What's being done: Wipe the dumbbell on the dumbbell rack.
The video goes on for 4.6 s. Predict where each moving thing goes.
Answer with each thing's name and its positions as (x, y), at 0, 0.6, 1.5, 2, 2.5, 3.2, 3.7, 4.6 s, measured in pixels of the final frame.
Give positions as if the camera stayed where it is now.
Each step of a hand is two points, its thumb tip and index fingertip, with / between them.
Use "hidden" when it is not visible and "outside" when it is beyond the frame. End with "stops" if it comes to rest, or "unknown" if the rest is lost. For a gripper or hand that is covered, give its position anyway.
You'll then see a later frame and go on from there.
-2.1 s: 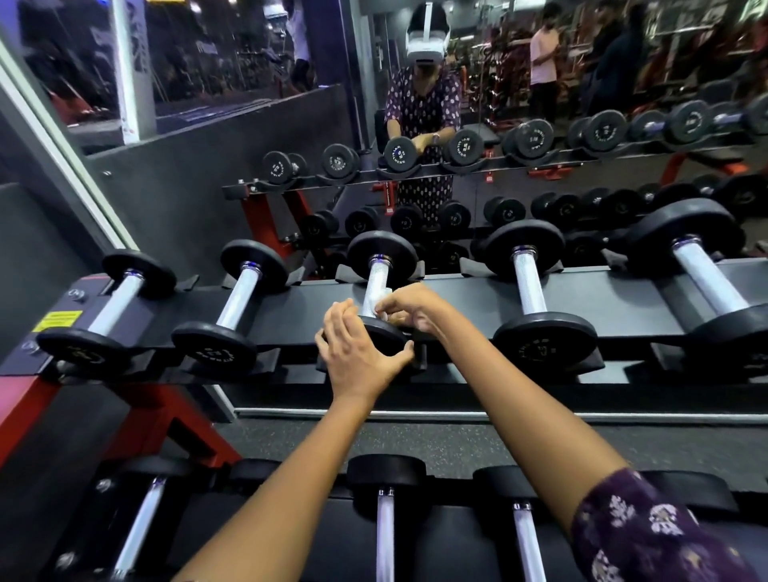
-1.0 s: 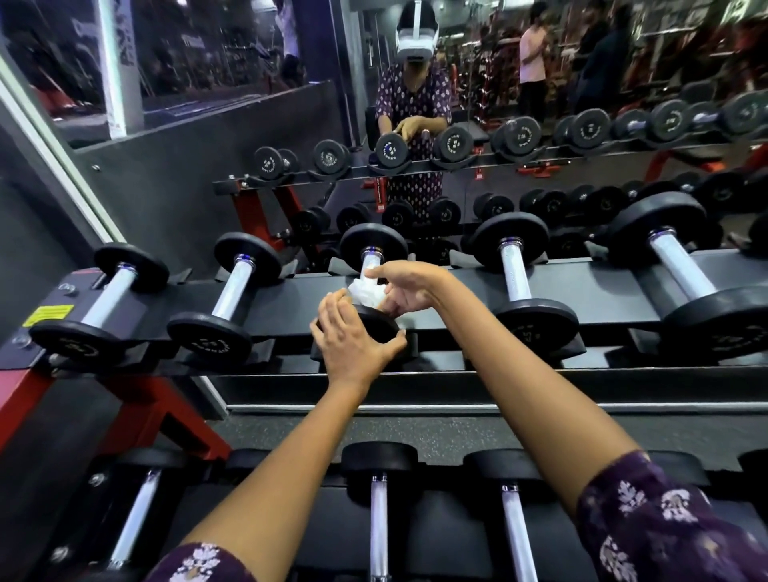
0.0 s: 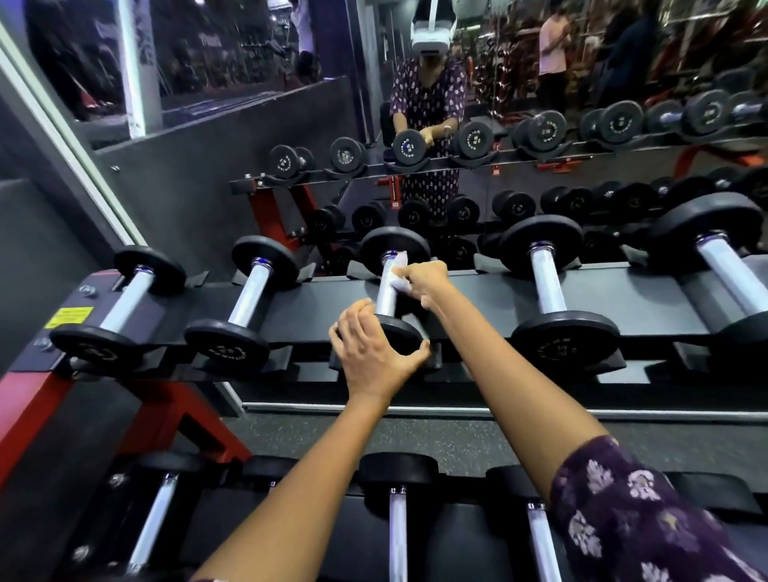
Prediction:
white wipe: (398, 275) (396, 273) (393, 271) (379, 263) (378, 281) (382, 279) (377, 299) (369, 305)
left hand: (425, 339)/(373, 308) (425, 338)/(374, 310) (425, 339)/(372, 311) (423, 336)/(372, 313) (423, 339)/(373, 317) (427, 345)/(370, 307) (409, 347)/(379, 305) (408, 374)/(378, 309)
right hand: (390, 275)/(405, 272) (404, 281)/(387, 273) (397, 278)/(393, 282) (382, 283)/(374, 277) (384, 295)/(374, 303) (391, 293)/(381, 282) (380, 309)/(374, 308) (387, 312)/(381, 329)

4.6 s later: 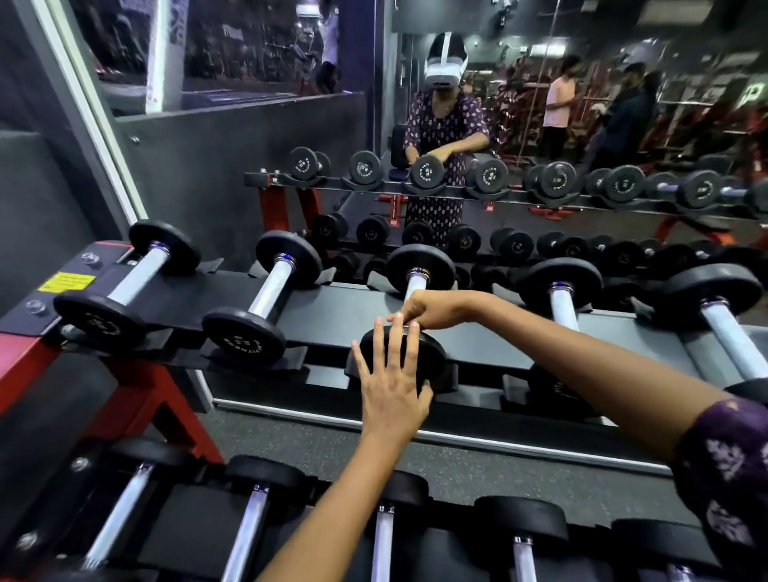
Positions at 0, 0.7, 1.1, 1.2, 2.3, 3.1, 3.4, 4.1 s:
white wipe: (395, 318) (404, 297) (408, 280) (411, 278) (411, 303) (412, 297) (413, 300) (415, 289)
left hand: (423, 391)/(407, 323) (419, 354)/(409, 325) (401, 352)/(408, 328) (402, 352)/(410, 327) (414, 327)/(409, 339) (432, 355)/(410, 318) (437, 348)/(411, 321) (436, 349)/(411, 322)
right hand: (411, 327)/(404, 343) (402, 309)/(401, 310) (421, 294)/(413, 293) (421, 289)/(413, 289) (424, 319)/(412, 319) (414, 301)/(410, 298) stops

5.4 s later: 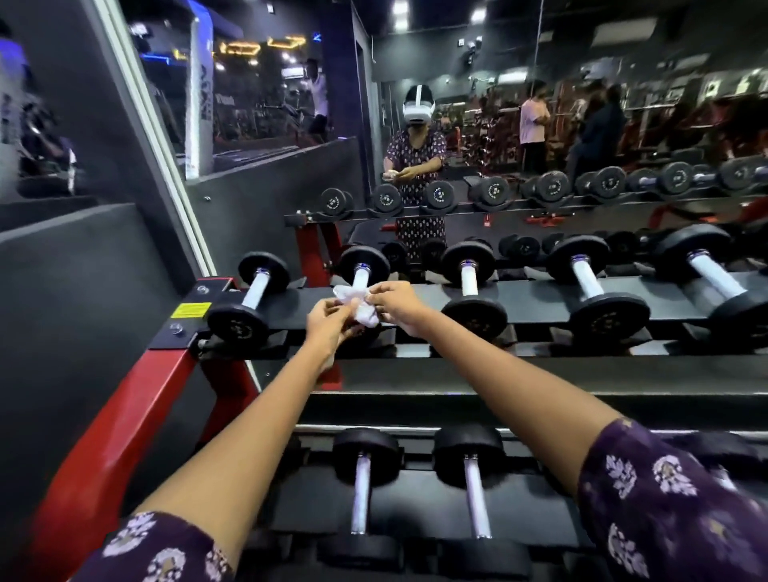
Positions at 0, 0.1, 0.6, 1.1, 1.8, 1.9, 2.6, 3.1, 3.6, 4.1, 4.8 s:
white wipe: (358, 305) (342, 310) (343, 305) (365, 271) (351, 287) (349, 294) (351, 278) (348, 291) stops
left hand: (355, 306)/(351, 306) (343, 312)/(334, 311) (338, 309)/(334, 304) (366, 316)/(352, 297) (353, 300)/(355, 308) (352, 299)/(353, 309) (354, 302)/(356, 295) (366, 313)/(353, 296) stops
right hand: (370, 305)/(368, 301) (353, 310)/(351, 305) (351, 309)/(348, 303) (375, 267)/(374, 265) (349, 286)/(353, 288) (349, 294)/(351, 295) (356, 283)/(359, 282) (352, 293)/(352, 294) (356, 301)/(355, 300) (360, 299)/(356, 297) (358, 296)/(353, 297)

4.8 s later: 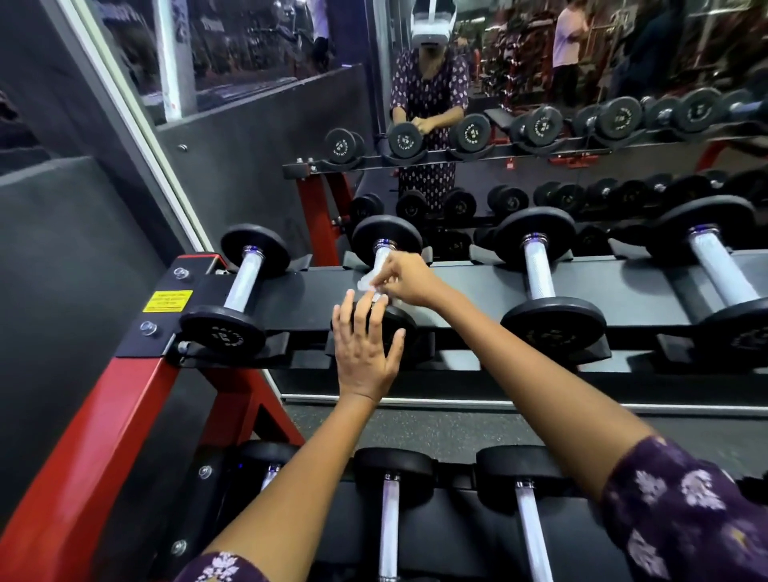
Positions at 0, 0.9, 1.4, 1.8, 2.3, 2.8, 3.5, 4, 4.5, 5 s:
white wipe: (370, 282) (376, 248) (373, 250) (372, 254) (374, 271) (371, 272) (384, 297) (391, 303) (393, 286) (385, 286)
right hand: (385, 287)/(378, 288) (367, 271)/(369, 251) (367, 260)/(370, 246) (371, 266)/(374, 257) (370, 255)/(372, 283) (370, 251)/(367, 282) (393, 284)/(376, 303) (407, 321)/(399, 323) (401, 287)/(397, 278) (400, 264)/(394, 269)

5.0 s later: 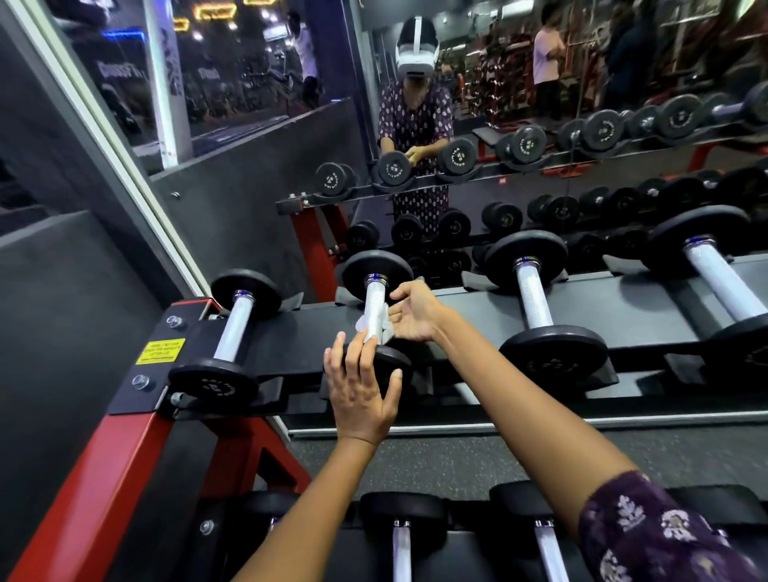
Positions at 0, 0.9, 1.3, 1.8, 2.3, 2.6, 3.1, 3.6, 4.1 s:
white wipe: (376, 324) (381, 307) (370, 306) (365, 322) (354, 337) (376, 326) (364, 297) (360, 316) (362, 317)
right hand: (390, 300)/(383, 306) (402, 283)/(382, 301) (401, 268)/(370, 299) (395, 260)/(359, 318) (395, 281)/(354, 342) (387, 342)/(381, 343) (369, 300)/(367, 301) (369, 322)/(365, 322) (372, 333)/(377, 338)

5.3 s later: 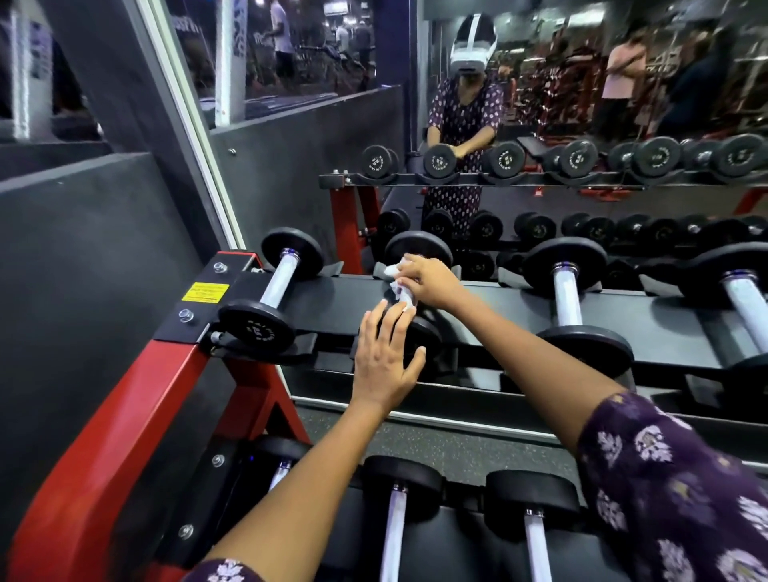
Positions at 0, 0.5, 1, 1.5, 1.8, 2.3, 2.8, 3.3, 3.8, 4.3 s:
white wipe: (400, 281) (356, 278) (308, 274) (265, 279) (267, 274) (262, 285) (257, 290) (268, 283) (278, 260) (256, 278)
left hand: (420, 346)/(410, 306) (422, 358)/(414, 311) (303, 330)/(293, 287) (245, 314)/(250, 289) (245, 293)/(250, 309) (267, 319)/(264, 298) (272, 313)/(258, 292) stops
right hand: (400, 281)/(400, 286) (425, 311)/(413, 308) (308, 275)/(311, 268) (259, 286)/(266, 286) (262, 270)/(269, 272) (268, 283)/(272, 282) (259, 292)/(266, 290) (276, 288)/(281, 283) (282, 264)/(283, 264) (262, 283)/(261, 294)

